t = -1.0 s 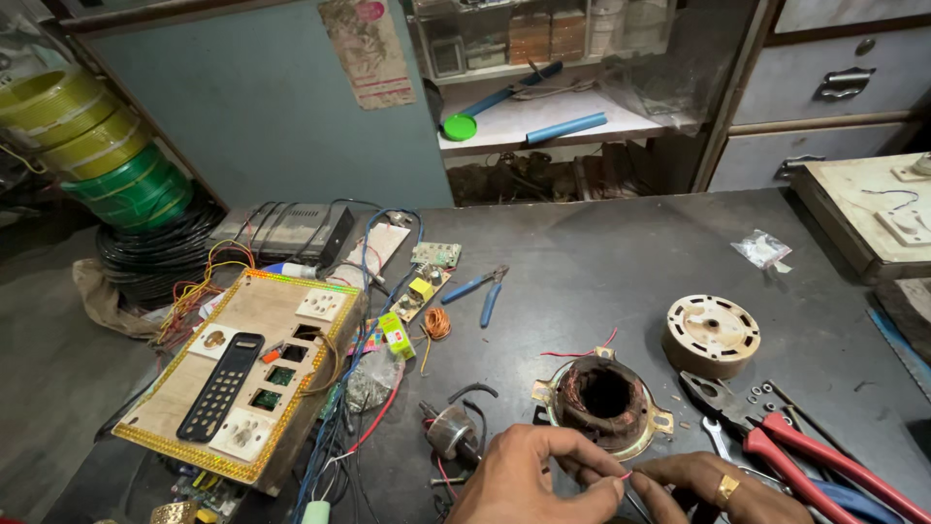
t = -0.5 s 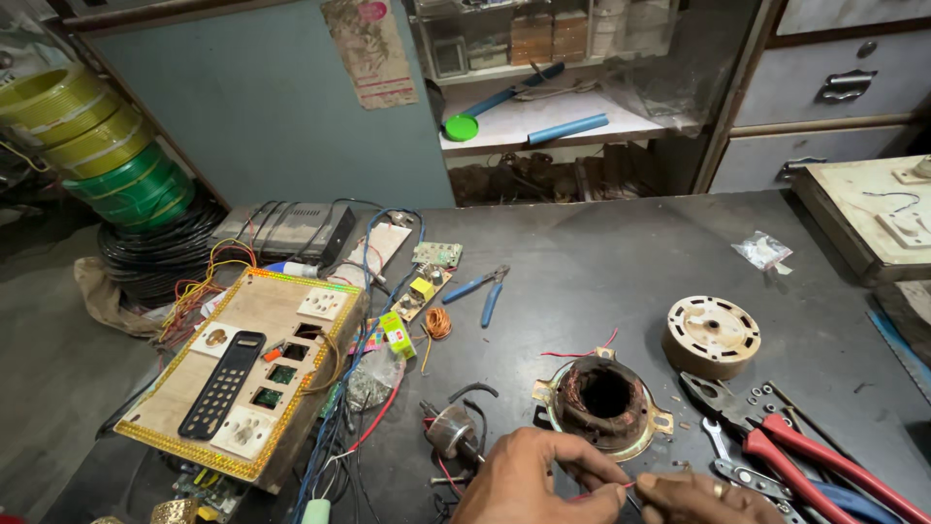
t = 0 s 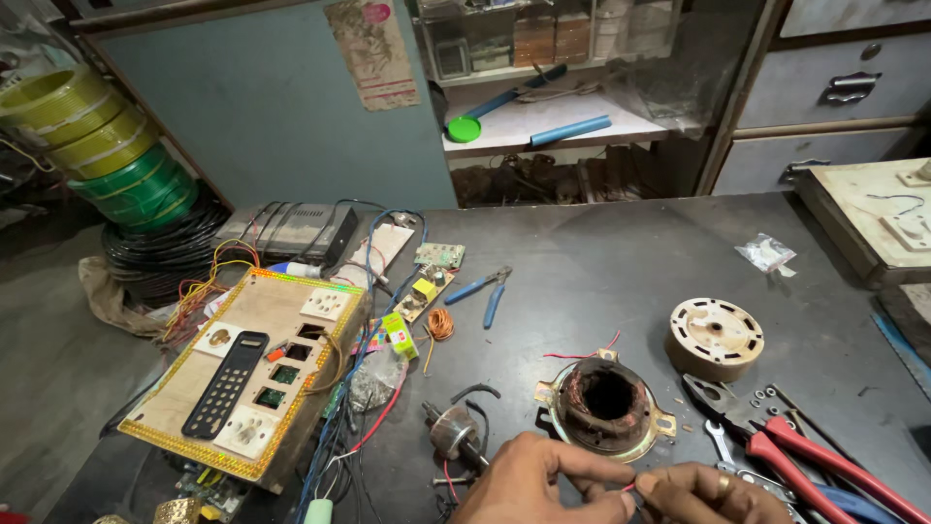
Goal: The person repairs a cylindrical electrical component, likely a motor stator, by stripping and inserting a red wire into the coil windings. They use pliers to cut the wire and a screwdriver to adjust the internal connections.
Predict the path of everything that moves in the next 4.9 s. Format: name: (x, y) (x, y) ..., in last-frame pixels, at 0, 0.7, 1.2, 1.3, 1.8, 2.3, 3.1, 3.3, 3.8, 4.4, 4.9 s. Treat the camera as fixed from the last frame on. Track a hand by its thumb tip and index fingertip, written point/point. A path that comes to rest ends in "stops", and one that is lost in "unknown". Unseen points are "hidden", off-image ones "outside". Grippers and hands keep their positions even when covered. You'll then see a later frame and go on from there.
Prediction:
short red wire: (628, 488) (625, 467) (632, 469) (624, 464) (582, 432) (601, 430) (616, 390) (632, 398) (609, 431) (574, 440) (599, 434)
left hand: (618, 503)/(621, 480) (610, 480)/(618, 474) (624, 482)/(622, 476) (623, 475)/(624, 475) (553, 457)/(550, 450) (571, 451)/(565, 442) (568, 397)/(576, 382) (592, 420)/(606, 421) (578, 429)/(565, 444) (624, 442)/(601, 453) (629, 441)/(614, 456)
right hand: (658, 484)/(660, 491) (665, 462)/(662, 448) (644, 472)/(646, 456) (647, 468)/(645, 453) (664, 441)/(659, 411) (662, 453)/(651, 420) (683, 424)/(679, 400) (699, 419)/(688, 397) (686, 434)/(673, 394) (658, 466)/(649, 442) (652, 475)/(639, 452)

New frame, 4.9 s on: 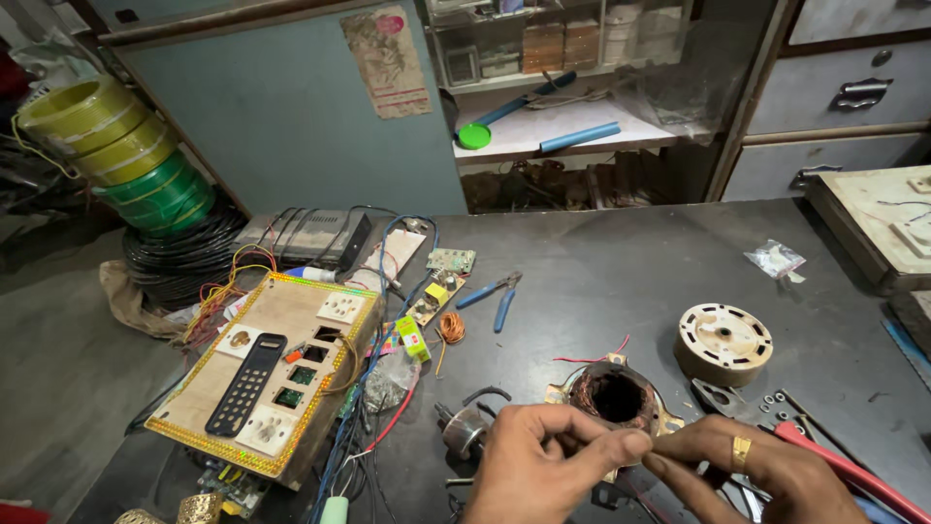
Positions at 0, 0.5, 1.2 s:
short red wire: (608, 434) (632, 429) (670, 418)
left hand: (637, 440)/(623, 456) (569, 409)/(575, 360) (640, 404)/(658, 402)
right hand: (660, 475)/(648, 452) (656, 450)/(656, 426) (677, 428)/(675, 416)

